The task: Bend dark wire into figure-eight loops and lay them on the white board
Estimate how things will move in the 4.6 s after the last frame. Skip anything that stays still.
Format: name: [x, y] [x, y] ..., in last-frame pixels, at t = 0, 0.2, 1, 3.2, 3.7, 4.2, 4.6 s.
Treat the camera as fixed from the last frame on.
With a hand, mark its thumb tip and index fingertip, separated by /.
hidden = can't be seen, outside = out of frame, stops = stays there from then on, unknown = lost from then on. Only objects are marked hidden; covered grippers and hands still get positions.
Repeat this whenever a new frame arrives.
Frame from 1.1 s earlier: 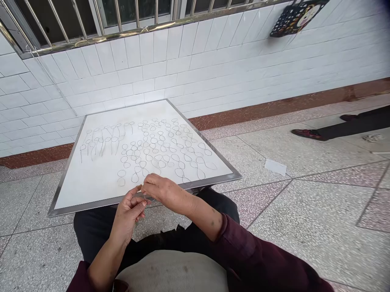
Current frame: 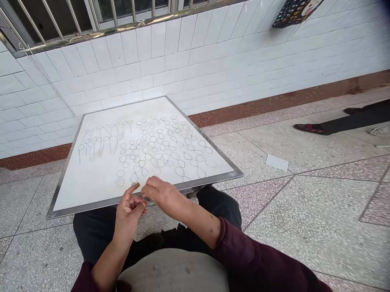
thin dark wire loop with twisted stem: [143, 200] [142, 198] [140, 195] [84, 167] [80, 170] stops
left hand: [146, 200]/[139, 184] [144, 197]/[138, 184] [140, 195]/[131, 183] [84, 164]/[81, 162] [68, 170]/[63, 165] [101, 190]/[101, 183] [115, 184]/[110, 176]
right hand: [149, 192]/[145, 197] [148, 190]/[143, 194] [150, 184]/[146, 183] unknown

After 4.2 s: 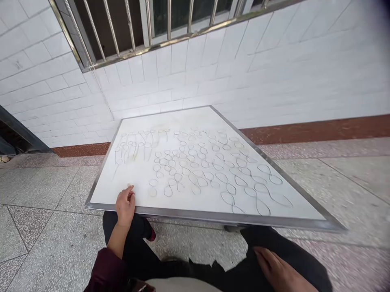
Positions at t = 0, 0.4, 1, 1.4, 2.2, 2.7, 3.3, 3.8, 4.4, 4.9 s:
thin dark figure-eight wire: [152, 187] [152, 187] [156, 190] [196, 218] [204, 228] [202, 225] [196, 222] stops
left hand: [134, 195]/[134, 187] [148, 193]/[144, 183] [153, 191]/[147, 181] [188, 218]/[182, 199] [193, 224]/[189, 205] [198, 227]/[190, 205] [191, 217]/[182, 199] [191, 216]/[183, 200] [189, 215]/[182, 199] [192, 219]/[185, 202]
right hand: [261, 260]/[254, 254] [259, 258]/[254, 255] [251, 255]/[246, 254] [212, 218]/[201, 216] [214, 222]/[204, 222] [209, 223]/[202, 222] [201, 223]/[196, 220] [198, 225]/[196, 222] [196, 224]/[194, 220] [195, 225]/[194, 225]

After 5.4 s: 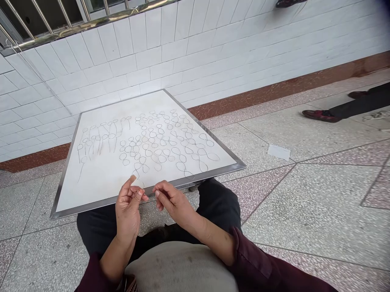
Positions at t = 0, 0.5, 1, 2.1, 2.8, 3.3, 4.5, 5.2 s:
left hand: [140, 189]/[134, 176] [131, 182]/[123, 171] [138, 183]/[131, 174] [140, 188]/[131, 173] [152, 193]/[145, 176] [148, 185]/[143, 170] [149, 193]/[146, 176] [146, 202]/[145, 189]
right hand: [155, 191]/[154, 194] [158, 190]/[158, 188] [151, 199]/[143, 196] [151, 207]/[147, 195] [153, 194]/[152, 193] [149, 185]/[151, 185] [152, 192]/[151, 197] [159, 184]/[160, 186]

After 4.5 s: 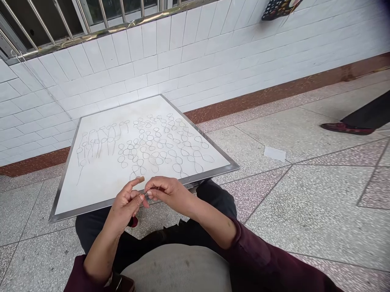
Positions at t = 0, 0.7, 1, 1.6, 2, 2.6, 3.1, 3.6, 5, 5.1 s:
left hand: [145, 192]/[143, 178] [143, 202]/[142, 190] [132, 207]/[132, 190] [147, 198]/[147, 184] [149, 193]/[140, 177] [152, 196]/[146, 181] [153, 198]/[148, 183] [152, 200]/[145, 180] [147, 196]/[143, 182] [147, 196]/[144, 182]
right hand: [148, 192]/[147, 196] [154, 184]/[155, 186] [155, 184]/[157, 186] [151, 191]/[150, 193] [158, 178]/[148, 182] [151, 192]/[152, 190] [150, 196]/[149, 192] [152, 191]/[153, 187] [152, 187]/[141, 186] [151, 188]/[141, 186]

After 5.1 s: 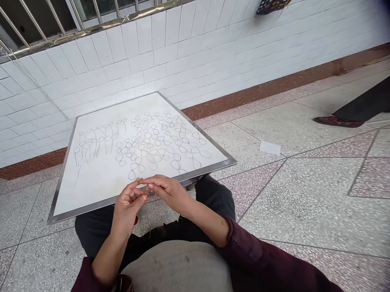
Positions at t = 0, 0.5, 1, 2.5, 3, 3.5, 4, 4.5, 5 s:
thin dark figure-eight wire: [147, 191] [138, 190] stops
left hand: [146, 194]/[142, 180] [135, 184]/[127, 173] [134, 183]/[127, 175] [131, 186]/[125, 175] [130, 186]/[121, 175] [130, 187]/[121, 176] [132, 186]/[123, 176] [133, 189]/[128, 181] [131, 188]/[125, 179]
right hand: [150, 185]/[139, 184] [141, 195]/[143, 192] [144, 194]/[136, 191] [145, 195]/[138, 193] [144, 196]/[137, 195] [142, 196]/[137, 194] [142, 193]/[140, 195] stops

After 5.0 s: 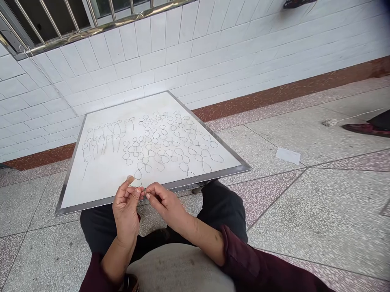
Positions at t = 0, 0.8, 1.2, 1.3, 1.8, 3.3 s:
left hand: [138, 187]/[132, 178] [136, 187]/[131, 177] [137, 186]/[132, 177] [137, 186]/[131, 177] [134, 186]/[128, 175] [146, 192]/[142, 182]
right hand: [147, 195]/[146, 196] [148, 194]/[146, 196] [149, 195]/[147, 196] [149, 195]/[147, 197] [149, 196]/[147, 198] [151, 181]/[151, 180]

